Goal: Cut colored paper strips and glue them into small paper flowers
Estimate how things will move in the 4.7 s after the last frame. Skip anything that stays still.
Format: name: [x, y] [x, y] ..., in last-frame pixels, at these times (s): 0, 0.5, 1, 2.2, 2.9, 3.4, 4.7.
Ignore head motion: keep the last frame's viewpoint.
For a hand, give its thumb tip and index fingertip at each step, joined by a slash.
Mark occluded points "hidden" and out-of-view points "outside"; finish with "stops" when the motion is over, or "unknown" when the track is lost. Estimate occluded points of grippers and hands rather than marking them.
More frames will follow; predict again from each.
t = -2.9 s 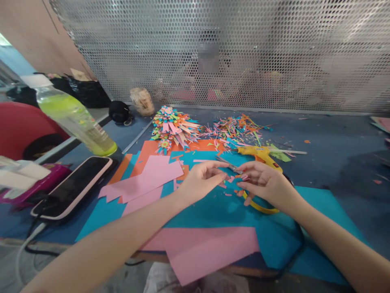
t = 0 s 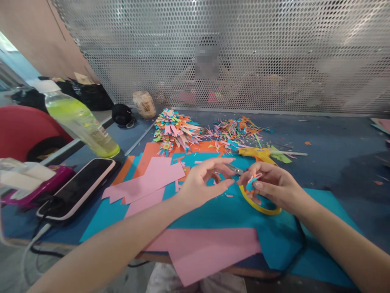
small multicolored paper flower: [252, 180] [251, 181] [250, 180] [262, 156] [266, 152] [260, 156] [261, 156]
left hand: [232, 182]/[233, 161] [230, 180]/[235, 166] [227, 180]/[238, 169] [226, 178]/[230, 163] [229, 181]/[234, 163] [232, 182]/[236, 162] [237, 188]/[230, 150]
right hand: [254, 183]/[252, 177] [253, 184]/[249, 177] [251, 183]/[249, 177] [261, 157]/[265, 153] [265, 152]/[270, 150] [259, 158]/[262, 154] [260, 159]/[262, 154]

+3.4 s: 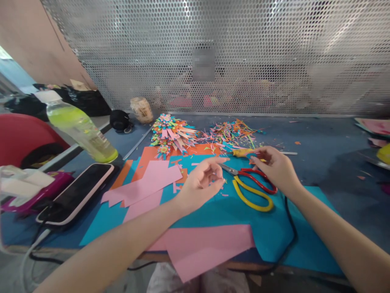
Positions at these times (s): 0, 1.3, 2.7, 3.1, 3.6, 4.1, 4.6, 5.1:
small multicolored paper flower: [252, 156] [253, 156] [244, 165] [259, 152] [254, 156] [249, 158] [236, 173] hidden
left hand: [225, 181]/[228, 162] [230, 185]/[223, 151] [235, 187]/[228, 190] [254, 252]/[248, 243] outside [297, 292]/[288, 272] [217, 170]/[233, 170] [220, 173]/[238, 174]
right hand: [251, 158]/[254, 154] [252, 158]/[254, 154] [245, 170]/[246, 164] [257, 154]/[261, 152] [254, 157]/[257, 155] [249, 164]/[250, 159] [239, 186]/[231, 166] [246, 182]/[233, 176]

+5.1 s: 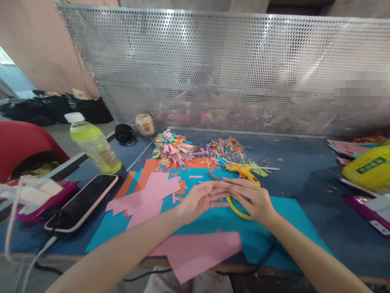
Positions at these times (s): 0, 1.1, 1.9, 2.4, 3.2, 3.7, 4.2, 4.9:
small multicolored paper flower: hidden hidden [225, 186] [221, 195] [225, 184] [216, 194] [221, 182] [223, 186]
left hand: [213, 185]/[227, 186] [206, 181]/[217, 171] [211, 182]/[216, 178] [222, 201]/[220, 179] [214, 193]/[216, 171] outside [245, 291]/[260, 243] [217, 188]/[211, 176]
right hand: [233, 193]/[224, 188] [227, 189]/[224, 184] [230, 187]/[228, 184] [222, 196]/[219, 181] [231, 183]/[226, 174] [221, 201]/[213, 189] [227, 183]/[224, 177] [227, 188]/[223, 182]

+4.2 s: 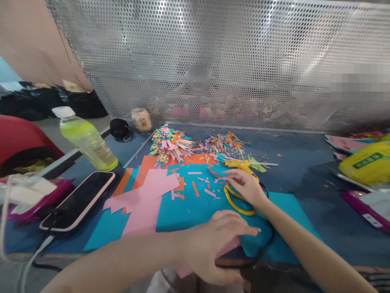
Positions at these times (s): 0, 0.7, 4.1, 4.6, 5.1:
small multicolored paper flower: [221, 178] [221, 183] [219, 190] [218, 195] [222, 189]
left hand: [245, 286]/[261, 240] [217, 185]/[211, 172] unknown
right hand: [227, 179]/[224, 174] [227, 184]/[223, 178] [224, 190]/[221, 188] [225, 200]/[221, 195] [231, 185]/[225, 177]

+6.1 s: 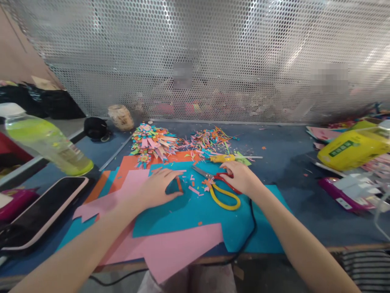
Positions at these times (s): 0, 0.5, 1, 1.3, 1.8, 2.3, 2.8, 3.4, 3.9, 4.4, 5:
scissors with red and yellow handles: [215, 181] [215, 181] [215, 181] [215, 181] [215, 181] [215, 181] [215, 181] [215, 181] [215, 181] [215, 181] [218, 169]
short orange paper strip: [180, 184] [180, 184] [180, 184] [180, 184] [180, 184] [180, 184] [180, 184] [170, 197] [167, 192] [168, 191] [178, 194]
left hand: [181, 193]/[184, 175] [175, 181]/[181, 171] [172, 175]/[177, 169] [174, 176]/[179, 170] [173, 177]/[180, 169] [173, 176]/[180, 169] [173, 175]/[179, 168] [177, 179]/[180, 170] [174, 175]/[179, 167] [175, 175]/[181, 172] [182, 183]/[186, 173]
right hand: [224, 173]/[221, 168] [222, 175]/[213, 174] [214, 175]/[207, 170] [211, 175]/[205, 171] [209, 177]/[197, 169] [210, 175]/[205, 171] [210, 174]/[203, 170] [222, 168]/[212, 165] [239, 160]/[235, 157] [222, 190]/[222, 180] [227, 181]/[223, 169]

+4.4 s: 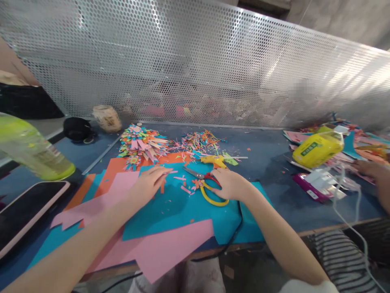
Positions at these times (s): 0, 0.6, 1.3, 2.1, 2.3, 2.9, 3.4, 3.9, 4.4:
scissors with red and yellow handles: [205, 180] [208, 169] [211, 163] [206, 176] [205, 176] [211, 162] [212, 160] [213, 158] [209, 171]
short orange paper strip: [163, 187] [170, 189] [168, 179] [164, 167] [167, 166] [188, 145] [192, 143] [193, 141] [174, 148]
left hand: [167, 176]/[172, 172] [174, 182]/[177, 173] [172, 178]/[172, 170] [168, 170]/[163, 156] [170, 166]/[166, 154] [187, 150]/[183, 139] [190, 146]/[188, 136] [193, 145]/[190, 136] [175, 151]/[173, 148]
right hand: [212, 188]/[212, 179] [216, 179]/[213, 168] [209, 173]/[214, 161] [203, 188]/[209, 173] [202, 188]/[209, 174] [208, 170]/[215, 165] [209, 167]/[218, 163] [209, 164]/[219, 162] [208, 178]/[216, 171]

